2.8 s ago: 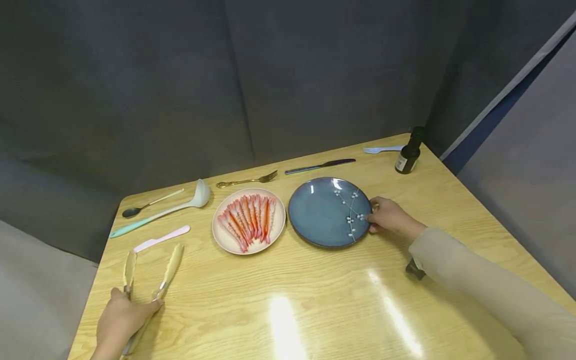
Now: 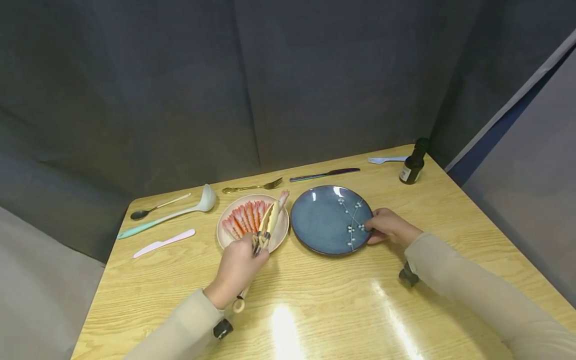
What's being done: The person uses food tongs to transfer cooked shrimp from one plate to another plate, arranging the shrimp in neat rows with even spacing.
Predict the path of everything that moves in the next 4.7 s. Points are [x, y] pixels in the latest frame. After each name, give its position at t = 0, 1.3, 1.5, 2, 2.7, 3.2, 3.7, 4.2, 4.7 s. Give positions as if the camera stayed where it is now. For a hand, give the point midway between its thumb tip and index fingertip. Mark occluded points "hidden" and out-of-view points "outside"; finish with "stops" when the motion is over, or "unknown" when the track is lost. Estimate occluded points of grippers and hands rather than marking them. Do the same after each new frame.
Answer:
cream-tipped food tongs: [260, 243] [297, 240] [297, 244] [290, 241] [253, 241] stops
cooked shrimp: [279, 209] [310, 210] [312, 212] [322, 216] stops
left hand: [269, 248] [307, 240] [306, 245] [301, 243] [263, 241] [257, 237] [260, 252] stops

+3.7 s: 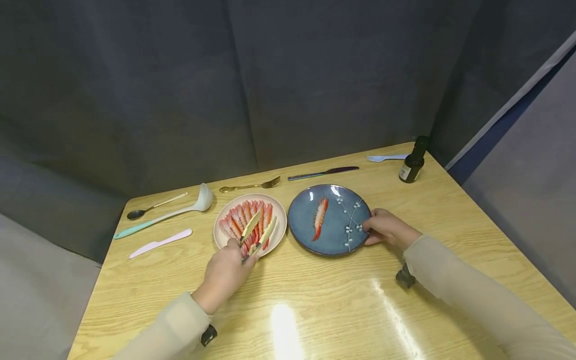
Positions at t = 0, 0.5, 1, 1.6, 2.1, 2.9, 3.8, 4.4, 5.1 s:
cream-tipped food tongs: [247, 249] [248, 248] [248, 246] [273, 235] [307, 241] [294, 237] [239, 243] [246, 242] [249, 241]
cooked shrimp: [320, 218] [320, 218] [320, 218] [320, 218] [320, 218] [308, 204] [303, 207] stops
cooked shrimp: [267, 221] [267, 221] [268, 223] [299, 213] [334, 218] [317, 211] [310, 209] stops
left hand: [257, 253] [259, 251] [258, 249] [283, 237] [317, 240] [303, 237] [250, 245] [254, 240] [263, 245]

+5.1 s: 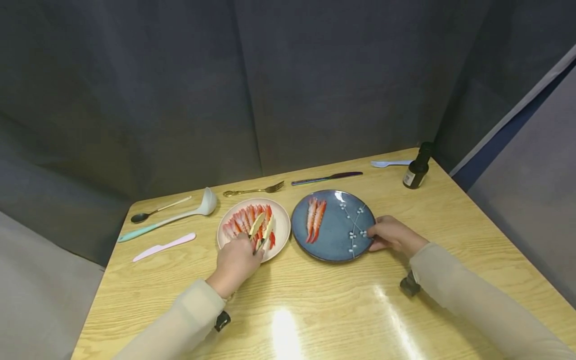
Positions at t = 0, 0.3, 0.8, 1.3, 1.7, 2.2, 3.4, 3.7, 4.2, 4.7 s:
cream-tipped food tongs: [253, 245] [255, 246] [255, 246] [249, 244] [254, 239] [292, 234] [295, 234] [294, 233] [242, 239] [237, 247]
cooked shrimp: [270, 225] [273, 226] [273, 227] [272, 227] [282, 218] [322, 221] stops
left hand: [266, 249] [266, 251] [268, 251] [262, 247] [268, 240] [303, 237] [308, 235] [304, 234] [254, 240] [248, 250]

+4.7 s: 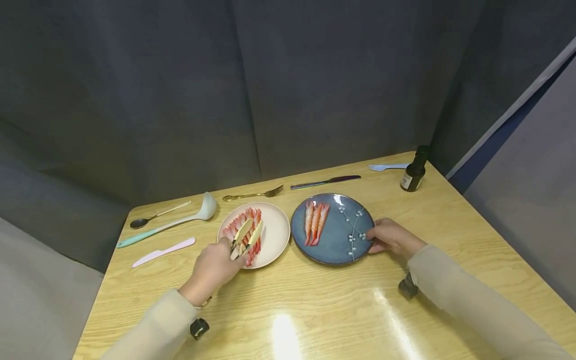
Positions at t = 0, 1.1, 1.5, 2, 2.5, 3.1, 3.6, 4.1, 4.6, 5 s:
cream-tipped food tongs: [238, 250] [246, 246] [248, 248] [243, 250] [243, 254] [243, 252] [241, 251] [262, 241] [296, 239] [297, 236]
cooked shrimp: [258, 229] [269, 226] [275, 226] [277, 230] [274, 230] [274, 231] [274, 229] [296, 218] [330, 226] [327, 225]
left hand: [248, 253] [257, 251] [259, 254] [259, 252] [256, 258] [256, 255] [256, 252] [275, 242] [307, 241] [308, 238]

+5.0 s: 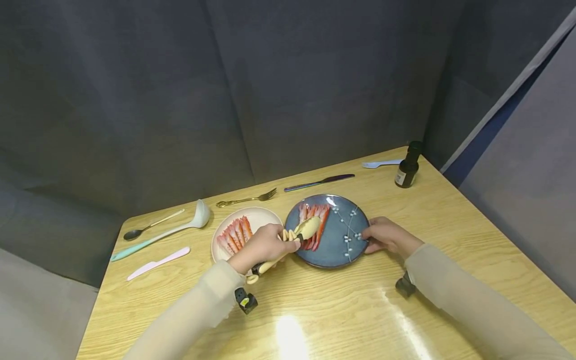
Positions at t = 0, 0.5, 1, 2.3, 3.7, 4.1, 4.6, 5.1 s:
cream-tipped food tongs: [290, 241] [292, 242] [274, 237] [232, 256] [236, 261] [235, 267] [230, 266] [231, 263]
cooked shrimp: [247, 228] [247, 228] [247, 228] [247, 228] [259, 238] [258, 236] [253, 237] [258, 235]
left hand: [301, 243] [303, 243] [286, 240] [244, 261] [248, 267] [248, 275] [243, 270] [245, 264]

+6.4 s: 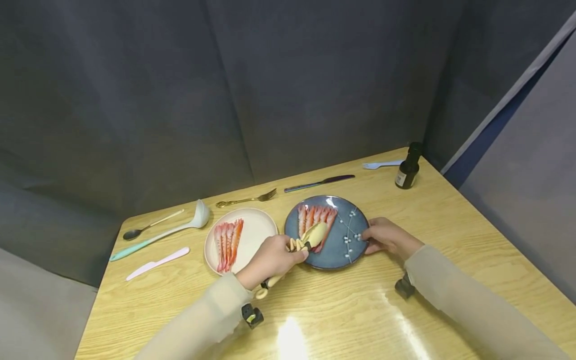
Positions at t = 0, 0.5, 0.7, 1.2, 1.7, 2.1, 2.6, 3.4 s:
cream-tipped food tongs: [298, 249] [300, 249] [291, 250] [233, 256] [217, 262] [218, 262] [216, 262] [232, 252]
cooked shrimp: [236, 240] [236, 240] [236, 240] [236, 240] [236, 240] [236, 240] [232, 241] [256, 233]
left hand: [308, 252] [310, 254] [304, 252] [246, 258] [229, 264] [229, 266] [230, 265] [248, 254]

